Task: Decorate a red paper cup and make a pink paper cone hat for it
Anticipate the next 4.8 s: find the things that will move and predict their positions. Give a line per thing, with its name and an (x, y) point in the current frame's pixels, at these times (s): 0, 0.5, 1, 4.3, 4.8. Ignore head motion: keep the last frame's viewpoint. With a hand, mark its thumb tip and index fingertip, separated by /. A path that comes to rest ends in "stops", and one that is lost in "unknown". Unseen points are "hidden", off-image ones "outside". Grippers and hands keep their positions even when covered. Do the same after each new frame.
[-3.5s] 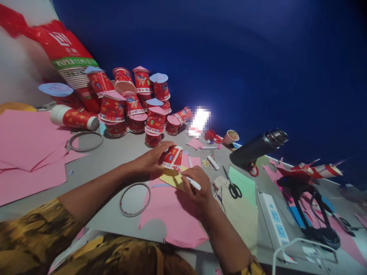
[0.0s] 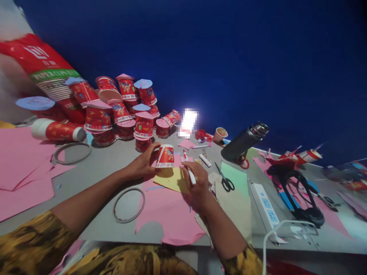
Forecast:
white marker with red tip: (189, 170) (186, 171) (211, 140) (215, 130) (218, 128)
left hand: (164, 170)/(163, 146) (170, 175)/(171, 145) (169, 165)/(166, 144) unknown
right hand: (184, 169)/(180, 166) (181, 172)/(178, 169) (211, 139)/(208, 142) (210, 125)/(210, 131) (214, 122)/(214, 129)

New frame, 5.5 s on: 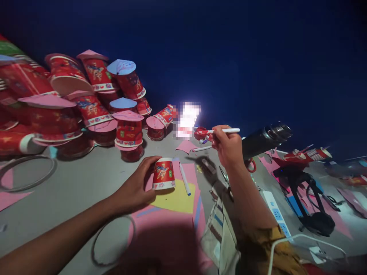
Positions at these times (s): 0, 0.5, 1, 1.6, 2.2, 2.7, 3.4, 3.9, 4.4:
white marker with red tip: (224, 131) (202, 198) (194, 202) (193, 200) (196, 198) (195, 198) (195, 200) (196, 198) (199, 198)
left hand: (165, 187)/(162, 159) (167, 190)/(165, 159) (163, 189)/(166, 159) (164, 189)/(166, 159) (165, 191)/(167, 161) (165, 191)/(167, 161) (167, 193)/(167, 162) (169, 194)/(168, 163) (169, 195)/(168, 162)
right hand: (213, 128)/(213, 134) (193, 194)/(189, 196) (184, 197)/(181, 203) (184, 196)/(182, 200) (186, 194)/(184, 199) (186, 194)/(184, 200) (185, 196)/(183, 201) (186, 194)/(184, 200) (189, 194)/(186, 199)

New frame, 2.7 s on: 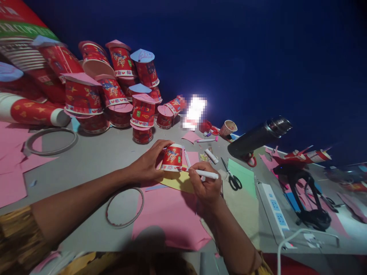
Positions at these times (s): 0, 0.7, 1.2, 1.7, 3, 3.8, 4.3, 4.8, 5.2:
right hand: (193, 168)/(190, 174) (191, 169)/(189, 174) (192, 168)/(190, 174) (195, 168)/(192, 173) (193, 174)/(187, 171) (188, 174)/(185, 179) stops

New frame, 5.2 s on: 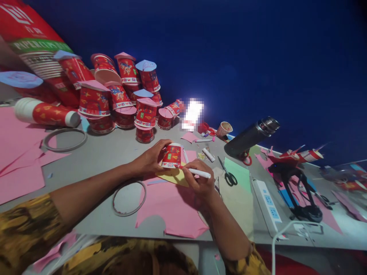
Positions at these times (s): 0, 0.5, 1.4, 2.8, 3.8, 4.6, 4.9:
red patterned paper cup: (172, 156) (171, 156) (177, 153) (174, 153) (173, 152) (173, 146) (176, 150)
white marker with red tip: (195, 172) (201, 168) (192, 171) (201, 166) (198, 166) (198, 165) (195, 166)
left hand: (175, 170)/(174, 143) (174, 170)/(174, 143) (174, 168)/(172, 139) (169, 162)/(173, 139) (170, 163)/(171, 139) (171, 160)/(168, 136) (174, 165)/(171, 139)
right hand: (185, 168)/(183, 172) (191, 165)/(188, 166) (187, 163)/(185, 167) (191, 162)/(189, 164) (187, 162)/(186, 165) (192, 161)/(190, 156) (189, 161)/(188, 158)

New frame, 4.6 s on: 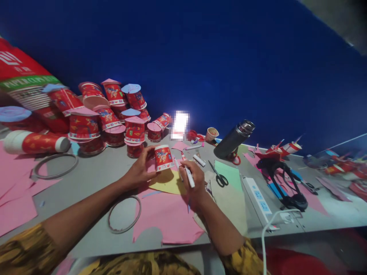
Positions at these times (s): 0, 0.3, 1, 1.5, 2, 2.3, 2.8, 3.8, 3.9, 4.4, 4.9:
red patterned paper cup: (163, 158) (166, 161) (163, 164) (163, 159) (166, 161) (166, 162) (165, 162) (164, 162) (164, 161) (163, 162) (171, 168)
white marker with red tip: (188, 173) (185, 174) (192, 171) (196, 168) (196, 172) (194, 172) (192, 172) (199, 170) (199, 168) (188, 179) (181, 184)
left hand: (163, 171)/(158, 149) (165, 176)/(161, 152) (161, 175)/(163, 152) (162, 172)/(159, 150) (164, 175)/(160, 153) (164, 176)/(160, 154) (163, 175)/(160, 153) (163, 176)/(160, 153) (163, 175)/(158, 152) (163, 179)/(162, 153) (164, 181)/(167, 157)
right hand: (182, 169)/(180, 165) (180, 169)/(178, 167) (184, 169)/(179, 167) (188, 166)/(185, 165) (183, 170)/(181, 171) (183, 170)/(181, 172) (181, 171)/(179, 173) (188, 166)/(185, 170) (190, 165)/(187, 165) (176, 175)/(179, 169) (172, 177)/(171, 174)

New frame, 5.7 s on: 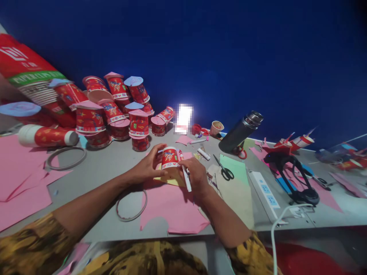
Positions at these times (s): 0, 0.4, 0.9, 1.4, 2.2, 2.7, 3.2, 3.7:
red patterned paper cup: (170, 159) (169, 157) (169, 158) (169, 159) (168, 157) (168, 155) (167, 152) (170, 152)
white marker with red tip: (185, 173) (196, 168) (191, 171) (192, 169) (193, 166) (199, 153) stops
left hand: (169, 172)/(168, 148) (167, 170)/(167, 147) (166, 170)/(167, 148) (166, 170)/(167, 148) (167, 168)/(166, 147) (171, 165)/(166, 146) (168, 159)/(163, 141) (169, 160)/(165, 141)
right hand: (179, 168)/(175, 165) (186, 165)/(181, 162) (179, 169)/(177, 171) (180, 167)/(180, 171) (187, 161)/(183, 160) (200, 153)/(195, 146) (200, 152)/(195, 142) (198, 152)/(196, 150)

